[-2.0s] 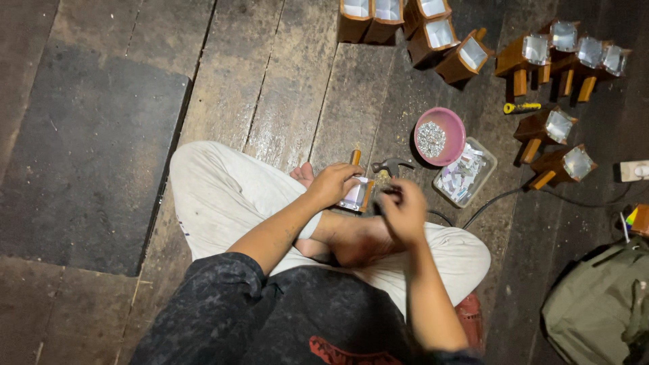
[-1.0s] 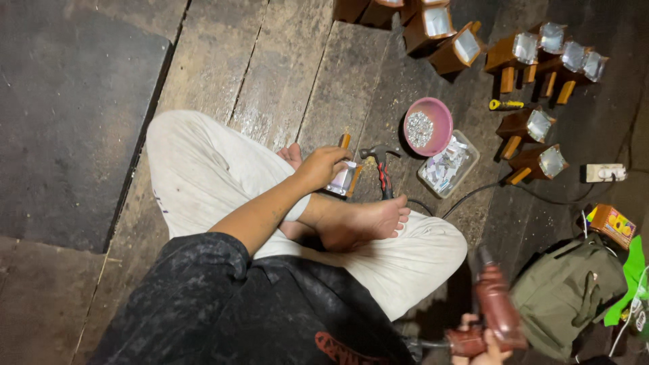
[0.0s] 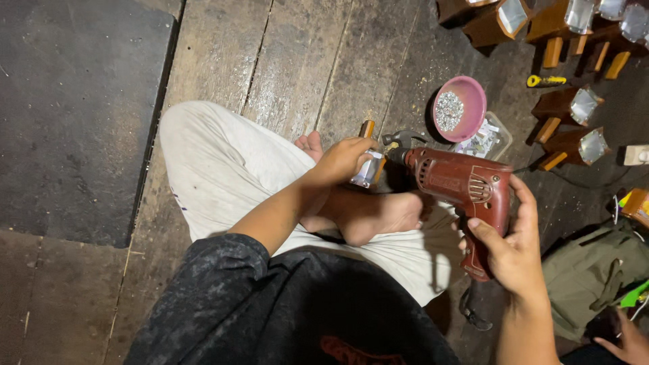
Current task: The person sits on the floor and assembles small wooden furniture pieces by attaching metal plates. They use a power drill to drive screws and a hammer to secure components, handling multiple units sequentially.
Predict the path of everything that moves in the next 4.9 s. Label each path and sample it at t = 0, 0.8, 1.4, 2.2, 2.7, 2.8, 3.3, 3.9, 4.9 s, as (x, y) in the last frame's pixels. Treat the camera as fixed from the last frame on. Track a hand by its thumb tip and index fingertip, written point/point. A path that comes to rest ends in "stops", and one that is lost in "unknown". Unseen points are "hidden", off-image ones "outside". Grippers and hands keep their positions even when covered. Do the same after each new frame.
red power drill: (464, 188) (452, 180) (444, 175) (434, 175) (433, 173) (433, 174) (443, 180) (427, 175) (424, 174)
right hand: (472, 224)/(510, 180) (470, 222)/(502, 175) (460, 214)/(488, 165) (456, 215)/(484, 165) (454, 212)/(480, 165) (457, 212)/(484, 162) (468, 219)/(501, 170) (449, 214)/(480, 168) (450, 213)/(478, 166)

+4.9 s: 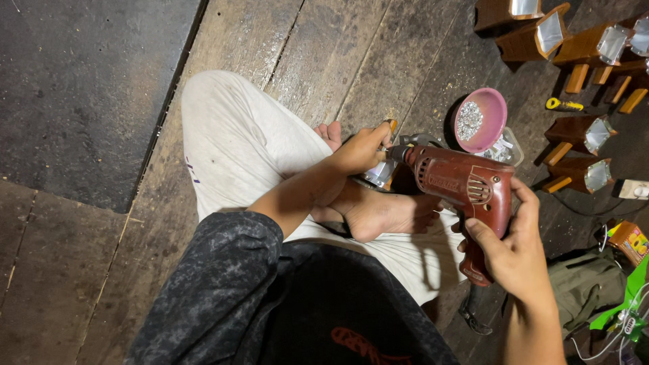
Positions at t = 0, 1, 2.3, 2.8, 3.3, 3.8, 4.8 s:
red power drill: (464, 184) (454, 183) (464, 298) (438, 295) hidden hidden hidden
left hand: (383, 155)/(386, 145) (379, 153)/(385, 145) (388, 155)/(379, 149) (388, 158)/(377, 156) stops
right hand: (473, 224)/(507, 182) (462, 224)/(496, 185) (472, 327)/(462, 306) (450, 316)/(444, 315) (483, 131)/(488, 121) (461, 128)/(462, 124) (468, 137)/(469, 129)

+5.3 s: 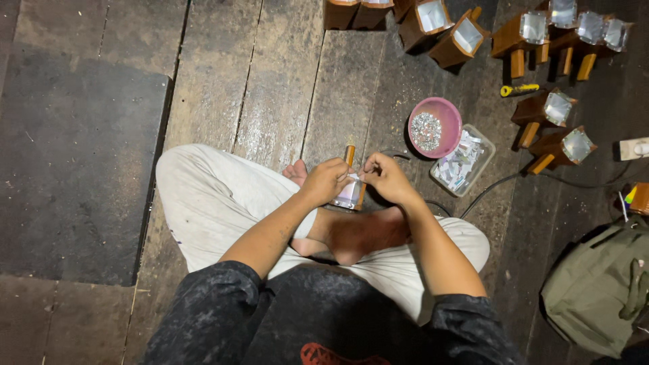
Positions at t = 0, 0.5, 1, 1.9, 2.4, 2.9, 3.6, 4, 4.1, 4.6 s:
claw hammer with red and black handle: (400, 156) (400, 156) (400, 156) (408, 168) (373, 200) (383, 202) (372, 196) (372, 199) (370, 195) (398, 224)
right hand: (360, 177)/(364, 169) (359, 176)/(362, 170) (358, 177)/(364, 163) (404, 186)/(405, 170) (373, 210)/(376, 193) (382, 211)/(390, 195) (375, 209)/(376, 195) (374, 210)/(377, 196) (373, 211)/(374, 195) (388, 239)/(400, 217)

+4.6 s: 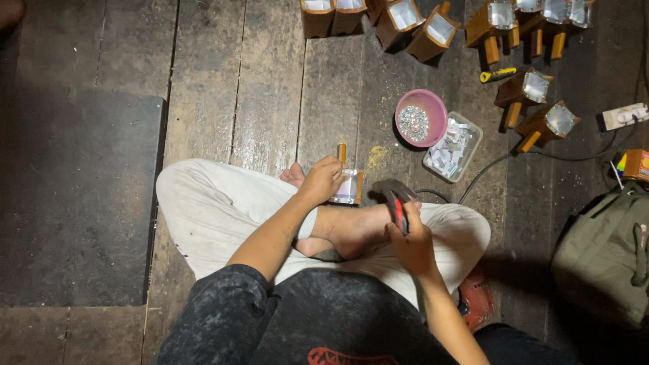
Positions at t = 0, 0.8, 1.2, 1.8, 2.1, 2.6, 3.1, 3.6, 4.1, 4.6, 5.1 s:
claw hammer with red and black handle: (398, 208) (408, 238) (403, 249) stops
right hand: (390, 227)/(400, 204) (403, 251)/(410, 227) (399, 266)/(407, 251) (398, 267)/(410, 256) (438, 193)/(443, 186) (415, 126)/(412, 114) (411, 130)/(412, 126) (416, 125)/(419, 124) (406, 128)/(408, 126) (352, 169)/(349, 164) (342, 172)/(342, 167)

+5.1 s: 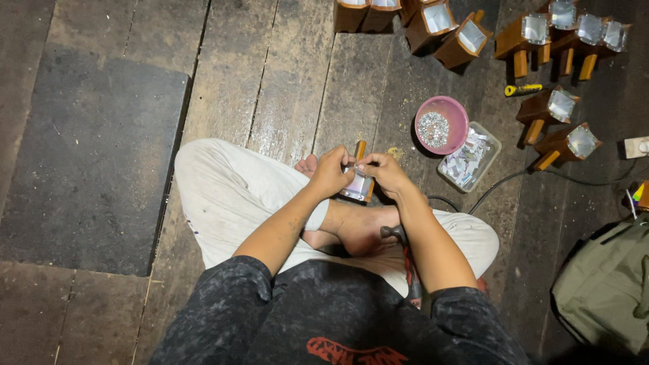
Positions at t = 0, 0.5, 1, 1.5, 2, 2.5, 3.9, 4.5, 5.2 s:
claw hammer with red and black handle: (408, 255) (408, 255) (412, 255) (383, 194) (384, 194) (383, 191) (491, 244) (474, 240) (474, 233)
wooden furniture leg with metal plate: (358, 182) (357, 181) (359, 180) (355, 183) (357, 179) (356, 178) (336, 141) (338, 182) (229, 240)
left hand: (353, 170)/(345, 164) (351, 170)/(343, 167) (348, 170)/(342, 169) (352, 170)/(342, 170) (353, 170)/(342, 170) (352, 170)/(342, 170) (320, 133)/(304, 131) (318, 185)/(300, 184) (183, 264)/(161, 272)
right hand: (356, 169)/(356, 164) (375, 172)/(382, 173) (410, 271)/(419, 267) (376, 202)/(383, 188) (380, 203)/(384, 197) (380, 200)/(382, 197) (507, 240)/(508, 243) (482, 231)/(479, 232) (489, 207)/(501, 194)

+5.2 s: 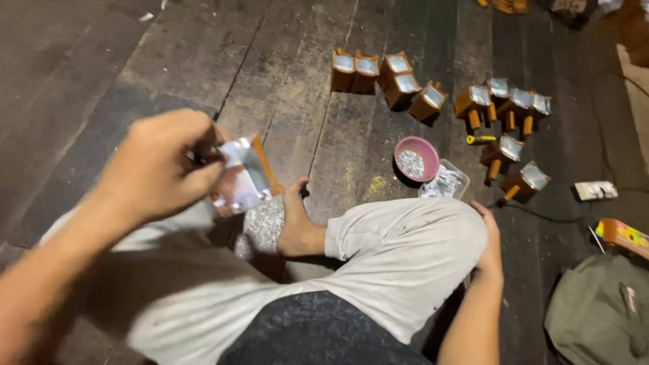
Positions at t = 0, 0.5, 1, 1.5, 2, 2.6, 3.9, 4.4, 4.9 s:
wooden furniture leg with metal plate: (243, 176) (247, 72) (343, 140) (459, 138) (450, 185) (520, 212) (547, 208) stops
left hand: (214, 165)/(201, 158) (212, 46)/(211, 38) (335, 123)/(341, 108) (457, 105)/(463, 91) (465, 162)/(462, 144) (370, 132)/(366, 120) (404, 253)/(400, 245) (413, 259)/(407, 254) (397, 226)/(392, 218)
right hand: (464, 227)/(474, 217) (357, 216)/(360, 178) (317, 231)/(316, 211) (499, 214)/(529, 188) (465, 202)/(481, 156) (507, 230)/(511, 230) (601, 312)/(615, 306) unknown

